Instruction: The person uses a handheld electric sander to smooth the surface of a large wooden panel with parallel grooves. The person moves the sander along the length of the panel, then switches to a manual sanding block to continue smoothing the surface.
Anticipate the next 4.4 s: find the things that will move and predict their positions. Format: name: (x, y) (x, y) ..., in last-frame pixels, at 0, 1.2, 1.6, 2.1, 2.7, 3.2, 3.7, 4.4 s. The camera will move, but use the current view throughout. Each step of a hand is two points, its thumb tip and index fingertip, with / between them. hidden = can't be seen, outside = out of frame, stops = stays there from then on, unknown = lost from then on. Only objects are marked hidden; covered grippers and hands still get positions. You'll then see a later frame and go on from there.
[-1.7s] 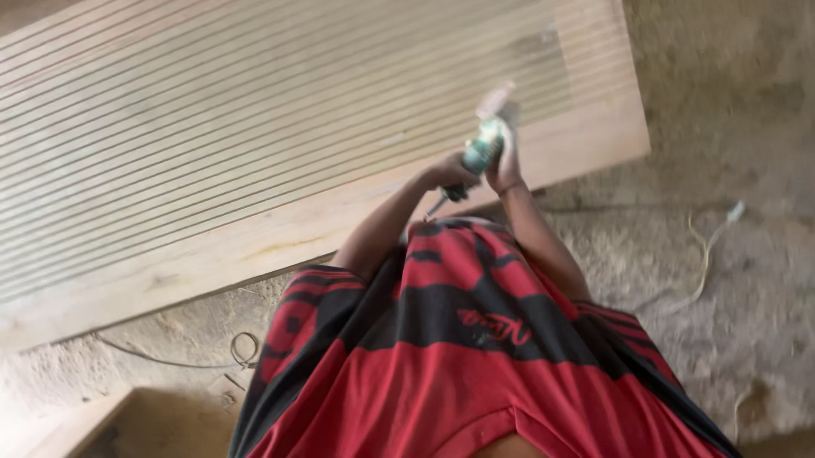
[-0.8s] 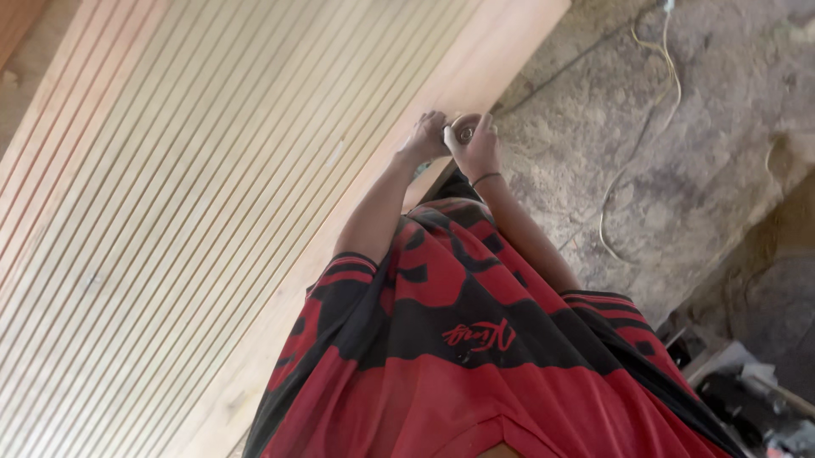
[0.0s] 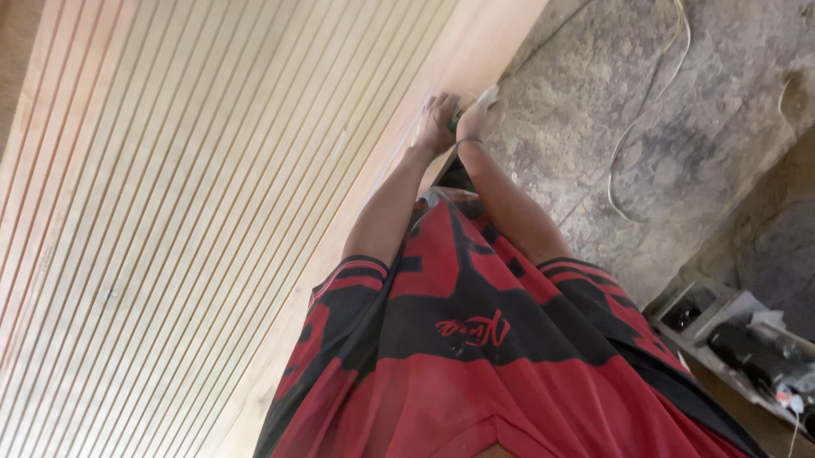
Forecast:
reddish-brown sanding disc: hidden (456, 108) (468, 112) (465, 105) (466, 102) (458, 108) (460, 101) (435, 87)
small metal lock nut: hidden hidden (466, 112) (466, 106) (467, 105) (463, 103) (458, 102) (437, 87)
left hand: (466, 123)/(459, 101) (465, 128)/(446, 101) (462, 128)/(448, 100) (462, 123)/(443, 95) (462, 121)/(440, 82) (457, 126)/(440, 94) (452, 120)/(439, 89) (422, 132)/(404, 110)
right hand: (494, 84)/(486, 95) (455, 106)/(470, 88) (482, 119)/(470, 82) (475, 141)/(453, 110) (473, 132)/(447, 101) (472, 118)/(450, 77) (455, 122)/(465, 64) (445, 112)/(442, 70)

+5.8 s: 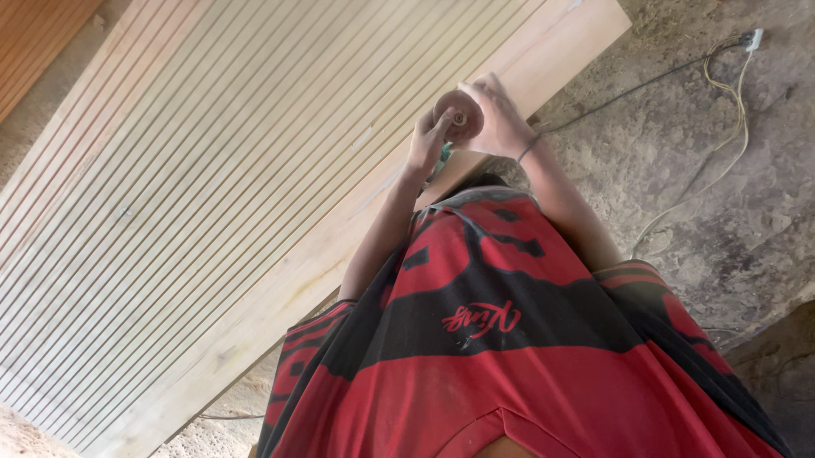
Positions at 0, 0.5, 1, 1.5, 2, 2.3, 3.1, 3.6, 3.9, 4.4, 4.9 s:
reddish-brown sanding disc: (458, 117) (477, 113) (406, 125) (450, 125) (456, 124) (468, 144) (469, 114) stops
small metal lock nut: (458, 118) (486, 118) hidden hidden hidden hidden hidden hidden hidden hidden hidden
left hand: (450, 107)/(460, 103) (474, 117)/(481, 98) (390, 120)/(396, 107) (413, 123)/(435, 121) (434, 113)/(450, 112) (452, 129)/(450, 132) (456, 113)/(450, 105) (463, 116)/(457, 97) (466, 115)/(469, 93) (468, 118)/(469, 94) (465, 118)/(459, 98)
right hand: (455, 141)/(462, 83) (506, 88)/(488, 95) (476, 132)/(472, 84) (452, 154)/(451, 99) (453, 147)/(464, 96) (472, 137)/(479, 139) (472, 111)/(491, 99) (475, 112)/(485, 103) (476, 118)/(478, 114) (478, 119)/(483, 114) (473, 118)/(475, 115)

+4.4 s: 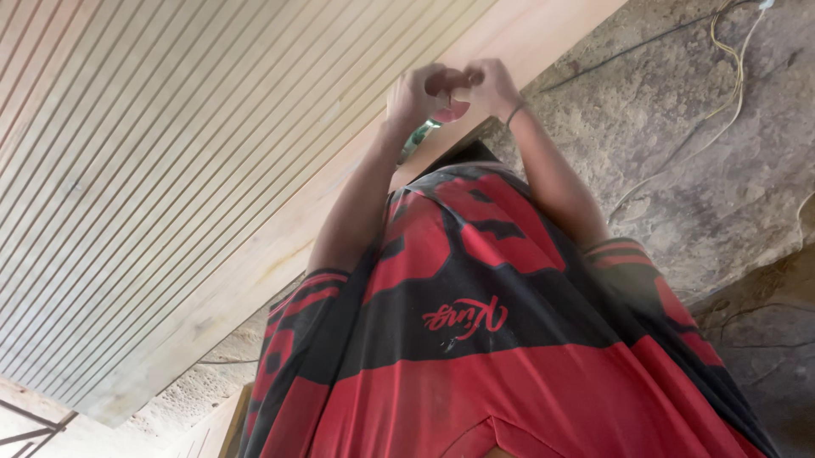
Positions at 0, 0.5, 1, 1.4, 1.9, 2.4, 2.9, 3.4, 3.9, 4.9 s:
left hand: (443, 95)/(445, 66) (440, 93)/(434, 70) (447, 88)/(449, 64) (442, 90)/(437, 69) (440, 87)/(434, 79) (422, 74)/(430, 81) (437, 82)/(428, 69) (430, 79)/(428, 72) (438, 90)/(429, 73) (442, 87)/(428, 69)
right hand: (456, 92)/(461, 86) (450, 90)/(452, 86) (452, 86)/(450, 79) (455, 85)/(457, 79) (463, 83)/(473, 91) (455, 87)/(451, 84) (457, 80)/(468, 69) (457, 76)/(461, 79) (456, 78)/(472, 73) (453, 86)/(463, 72)

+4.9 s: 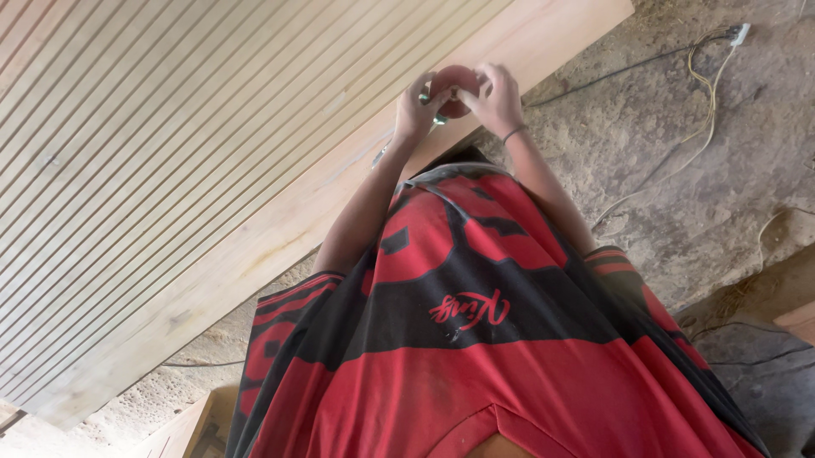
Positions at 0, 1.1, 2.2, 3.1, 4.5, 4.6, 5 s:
green angle grinder sander: (436, 121) (471, 138) stops
reddish-brown sanding disc: (455, 92) (460, 107) (459, 116) (461, 120) (467, 123) (466, 120) (475, 127)
small metal lock nut: (455, 93) (462, 108) hidden (459, 119) hidden hidden hidden
left hand: (449, 91)/(436, 72) (459, 133)/(456, 93) (463, 136)/(458, 99) (463, 136)/(460, 95) (458, 134)/(455, 94) (458, 134)/(457, 96) (456, 138)/(459, 100)
right hand: (461, 90)/(472, 77) (452, 111)/(463, 104) (467, 117)/(465, 96) (474, 110)/(484, 110) (460, 116)/(492, 87) (449, 131)/(480, 97) (475, 103)/(491, 103)

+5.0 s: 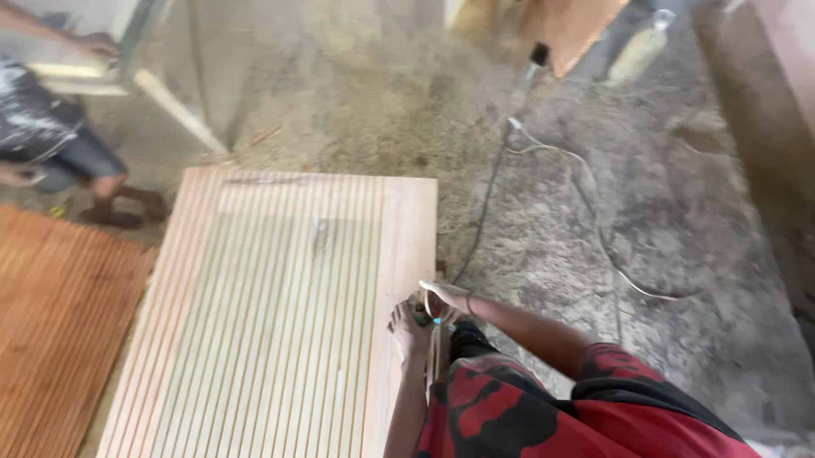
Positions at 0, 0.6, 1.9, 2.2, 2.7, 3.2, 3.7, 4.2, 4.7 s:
green angle grinder sander: (422, 314) (424, 310) (429, 308) (420, 324) (467, 294) (499, 234) (479, 242) (431, 355) (434, 335)
reddish-brown sanding disc: (436, 304) (432, 292) hidden hidden (422, 270) (464, 191) (456, 196) (405, 355) (412, 335)
left hand: (433, 322)/(409, 302) (437, 313)/(412, 298) (439, 308)/(421, 291) (447, 336)/(413, 335) (492, 306)/(473, 292) (525, 281)/(505, 290) (488, 299)/(481, 299) (405, 433)/(369, 431) (417, 416)/(377, 403)
right hand: (417, 294)/(429, 284) (417, 296)/(426, 279) (442, 265)/(431, 279) (410, 287)/(414, 283) (473, 246)/(450, 264) (493, 204)/(479, 205) (467, 217)/(469, 209) (435, 369)/(428, 346) (438, 345)/(428, 316)

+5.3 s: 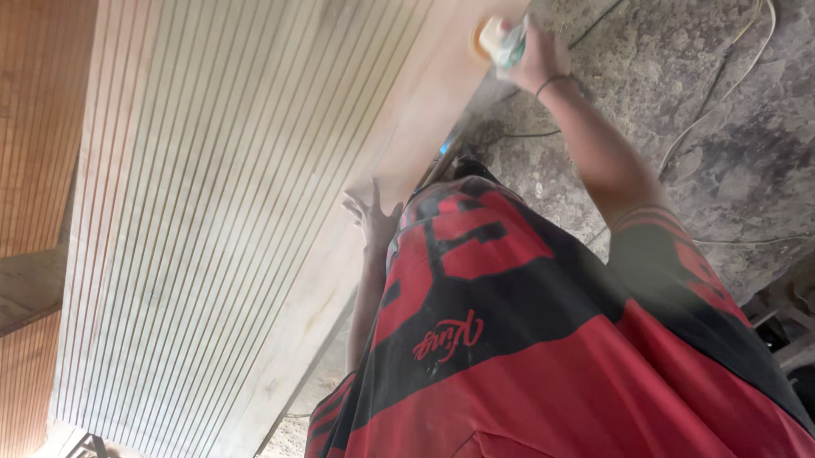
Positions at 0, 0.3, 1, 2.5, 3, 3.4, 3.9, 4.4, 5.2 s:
green angle grinder sander: (509, 48) (528, 19) (415, 208) (475, 30) (445, 111) (424, 132) (399, 158) (451, 37) (390, 157)
reddish-brown sanding disc: (484, 39) (451, 91) (387, 192) (456, 15) (418, 100) (400, 121) (380, 145) (423, 29) (369, 146)
left hand: (405, 208)/(374, 181) (406, 211)/(375, 182) (371, 227)/(342, 204) (422, 187)/(402, 156) (349, 175)/(293, 157) (350, 177)/(296, 156) (346, 179)/(298, 156) (341, 181)/(301, 157) (338, 183)/(303, 157)
right hand: (496, 68)/(520, 29) (521, 28)/(539, 25) (401, 209)/(410, 178) (464, 49)/outside (439, 122)/(446, 86) unknown

